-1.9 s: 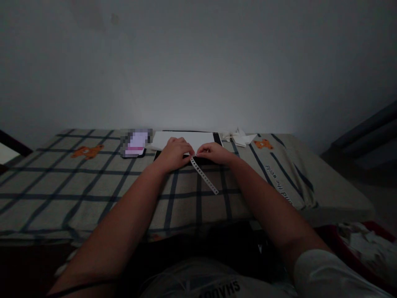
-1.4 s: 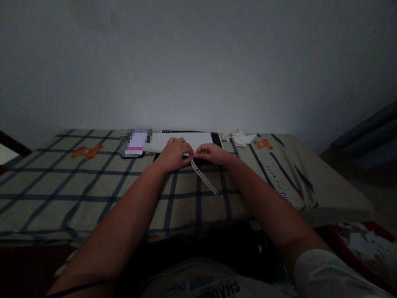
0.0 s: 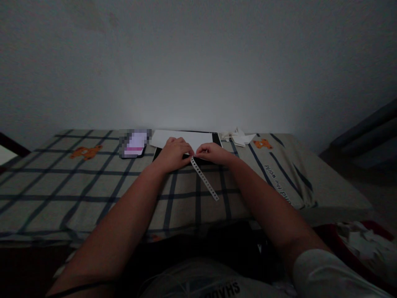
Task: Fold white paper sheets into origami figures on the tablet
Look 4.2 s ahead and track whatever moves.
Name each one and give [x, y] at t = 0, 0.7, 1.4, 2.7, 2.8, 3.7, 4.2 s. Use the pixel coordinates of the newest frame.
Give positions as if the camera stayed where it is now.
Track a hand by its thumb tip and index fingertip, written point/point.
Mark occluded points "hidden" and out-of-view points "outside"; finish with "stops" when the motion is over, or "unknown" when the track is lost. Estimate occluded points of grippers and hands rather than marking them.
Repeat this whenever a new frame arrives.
perforated paper strip: [204, 179] [203, 179] [201, 177] [193, 182] [204, 171] [197, 181] [198, 179]

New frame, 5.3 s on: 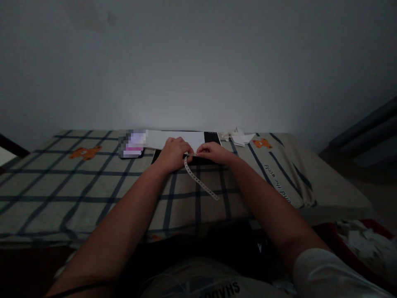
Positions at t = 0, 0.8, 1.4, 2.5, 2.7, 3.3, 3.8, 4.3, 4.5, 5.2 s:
perforated paper strip: [198, 181] [189, 177] [198, 180] [193, 187] [203, 183] [203, 183] [204, 184] [201, 186] [203, 184] [203, 183]

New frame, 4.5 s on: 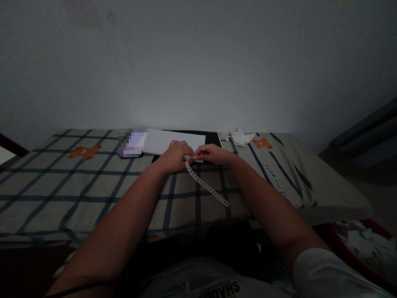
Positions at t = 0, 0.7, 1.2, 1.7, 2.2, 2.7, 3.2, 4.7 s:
perforated paper strip: [203, 184] [203, 183] [201, 185] [207, 179] [201, 181] [201, 183] [216, 172] [208, 178]
left hand: [194, 161]/[193, 161] [194, 160]/[194, 159] [195, 161]/[193, 158] [194, 160]/[192, 159] [194, 161]/[194, 158] [193, 158]/[193, 157] [194, 155]/[193, 155] [189, 154]/[189, 155]
right hand: [196, 160]/[196, 160] [197, 159]/[197, 160] [197, 159]/[197, 160] [196, 159]/[197, 160] [197, 159]/[197, 159] [198, 157]/[198, 157] [201, 151]/[201, 152] [213, 146]/[212, 147]

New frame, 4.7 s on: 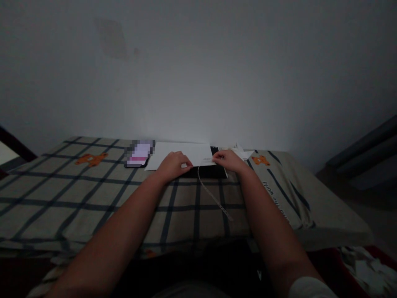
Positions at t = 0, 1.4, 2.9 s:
perforated paper strip: [208, 192] [215, 184] [193, 153]
left hand: [191, 167]/[191, 167] [208, 173]/[208, 171] [182, 143]/[181, 146]
right hand: [214, 160]/[214, 161] [215, 147]/[214, 147] [203, 159]/[202, 159]

